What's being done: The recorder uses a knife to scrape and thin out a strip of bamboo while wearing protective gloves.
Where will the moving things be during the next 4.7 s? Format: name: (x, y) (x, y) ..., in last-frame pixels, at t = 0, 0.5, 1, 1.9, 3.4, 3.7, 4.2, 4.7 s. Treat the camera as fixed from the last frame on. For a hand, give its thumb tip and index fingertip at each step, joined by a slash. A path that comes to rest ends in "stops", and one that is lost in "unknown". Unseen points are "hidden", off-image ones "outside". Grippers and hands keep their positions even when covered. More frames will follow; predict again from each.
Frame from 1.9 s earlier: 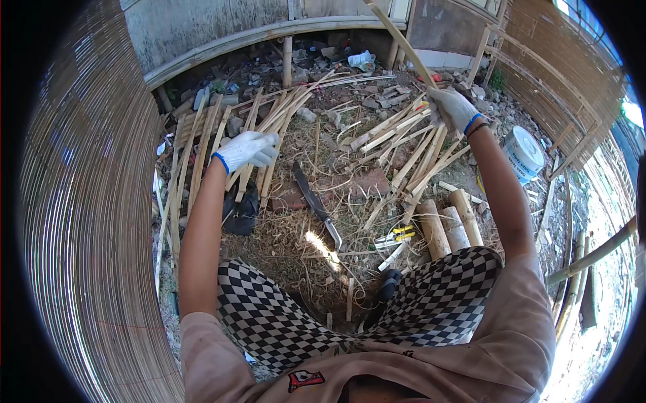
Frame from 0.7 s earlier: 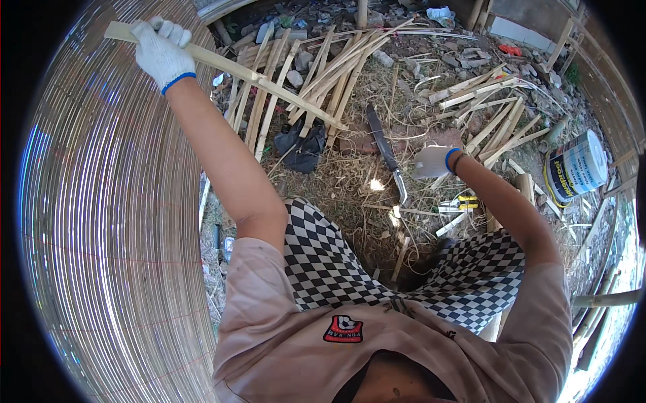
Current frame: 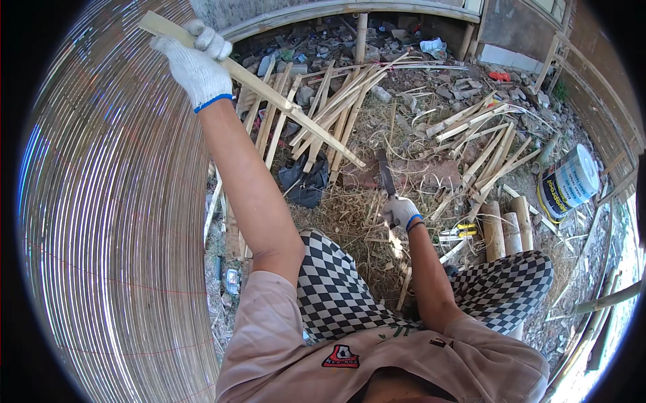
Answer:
long bamboo strip: (283, 104) (318, 99) (351, 96) (366, 89) (367, 100) (369, 99) stops
dark-bladed machete: (389, 182) (402, 144) (394, 127) (370, 106) (371, 99) (372, 111) (374, 109) (380, 137)
left hand: (149, 38)/(209, 22) (192, 2)/(243, 1) outside outside outside outside outside outside
right hand: (391, 203)/(392, 210) (395, 171)/(396, 172) (384, 162)/(392, 153) (370, 140)/(383, 128) (373, 133)/(379, 116) (376, 141)/(381, 128) (375, 142)/(382, 130) (376, 172)/(386, 159)

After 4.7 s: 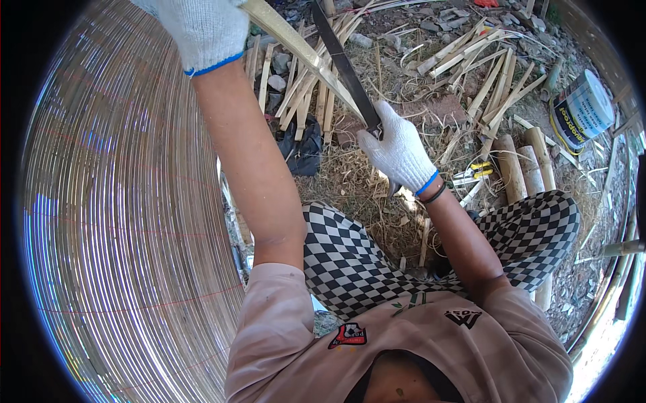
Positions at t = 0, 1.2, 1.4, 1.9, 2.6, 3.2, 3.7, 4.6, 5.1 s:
long bamboo strip: (315, 62) (327, 48) (315, 49) (293, 53) (275, 64) (284, 56) (259, 68) (249, 66) (266, 59)
dark-bladed machete: (357, 93) (356, 93) (335, 60) (335, 72) (304, 65) (338, 78) (314, 94) (339, 108) (379, 123)
right hand: (363, 131)/(372, 114) (367, 126)/(374, 118) (344, 95)/(350, 83) (338, 100)/(345, 97) (318, 93)/(323, 87) (344, 110)/(348, 108) (333, 122)/(339, 123) (355, 131)/(357, 129) (377, 137)/(383, 139)

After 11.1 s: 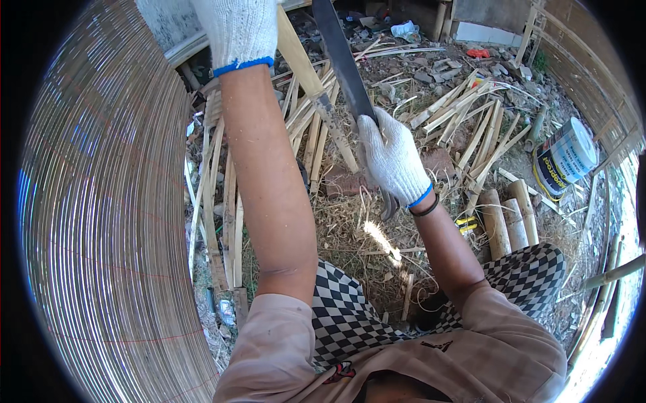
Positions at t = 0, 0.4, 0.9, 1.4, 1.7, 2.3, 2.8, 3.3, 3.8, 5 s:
long bamboo strip: (319, 99) (315, 99) (314, 99) (307, 95) (308, 96) (291, 98) (267, 110) (264, 117) (264, 115) (253, 136)
dark-bladed machete: (353, 89) (346, 88) (336, 101) (329, 101) (334, 109) (330, 117) (298, 130) (329, 145) (352, 162) (305, 162)
left hand: outside outside outside outside outside outside (132, 24)/(149, 40) (128, 33)/(144, 57) (122, 21)/(135, 39) (75, 76)/(90, 100)
right hand: (363, 121)/(360, 126) (355, 116)/(358, 121) (348, 125)/(353, 128) (338, 125)/(343, 131) (337, 134)/(344, 140) (331, 141)/(338, 146) (306, 163)/(313, 160) (332, 171)/(334, 177) (355, 185)/(358, 189) (321, 193)/(326, 196)

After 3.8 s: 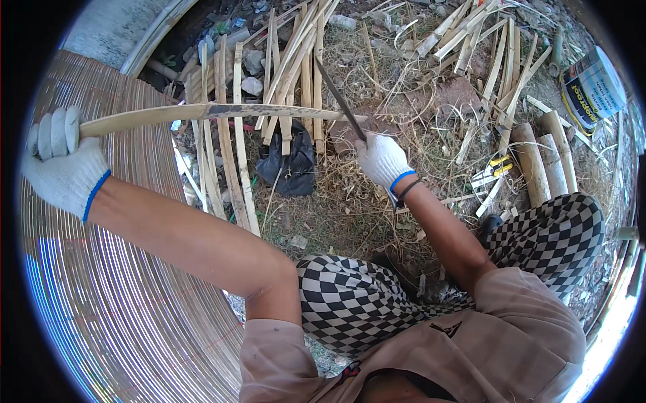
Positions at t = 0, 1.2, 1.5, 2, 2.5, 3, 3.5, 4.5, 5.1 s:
long bamboo strip: (210, 110) (211, 136) (209, 118) (209, 129) (210, 127) (212, 122) (204, 119) (206, 120) (218, 112)
dark-bladed machete: (349, 115) (281, 141) (297, 124) (294, 129) (316, 116) (381, 125) (300, 117) (324, 111) (377, 121)
right hand: (358, 142)/(364, 143) (308, 175)/(317, 174) (319, 162)/(330, 162) (316, 160)/(324, 159) (334, 148)/(344, 149) (379, 151)/(386, 152) (321, 149)/(330, 150) (338, 146)/(346, 152) (380, 147)/(388, 147)

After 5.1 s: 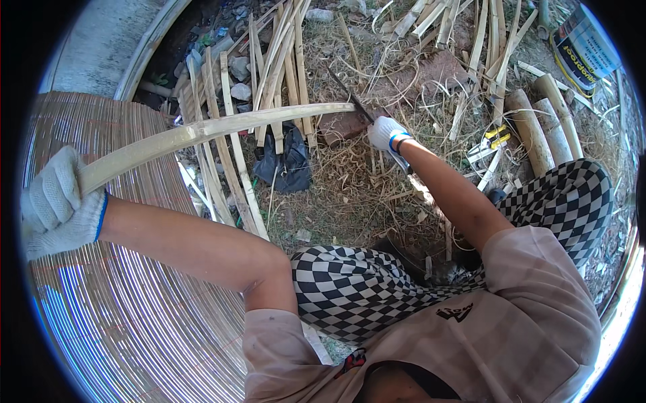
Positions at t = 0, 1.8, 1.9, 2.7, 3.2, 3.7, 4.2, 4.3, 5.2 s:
long bamboo strip: (197, 132) (193, 160) (194, 160) (195, 155) (198, 153) (199, 149) (202, 145) (191, 164) (226, 156)
dark-bladed machete: (361, 110) (346, 87) (346, 87) (346, 87) (386, 123) (361, 107) (371, 109) (346, 115) (364, 112)
right hand: (369, 136)/(378, 134) (348, 107)/(345, 104) (348, 107)/(345, 104) (393, 111)/(407, 98) (396, 144)/(393, 132) (360, 141)/(359, 134) (376, 136)/(381, 130) (366, 141)/(368, 132) (376, 136)/(376, 126)

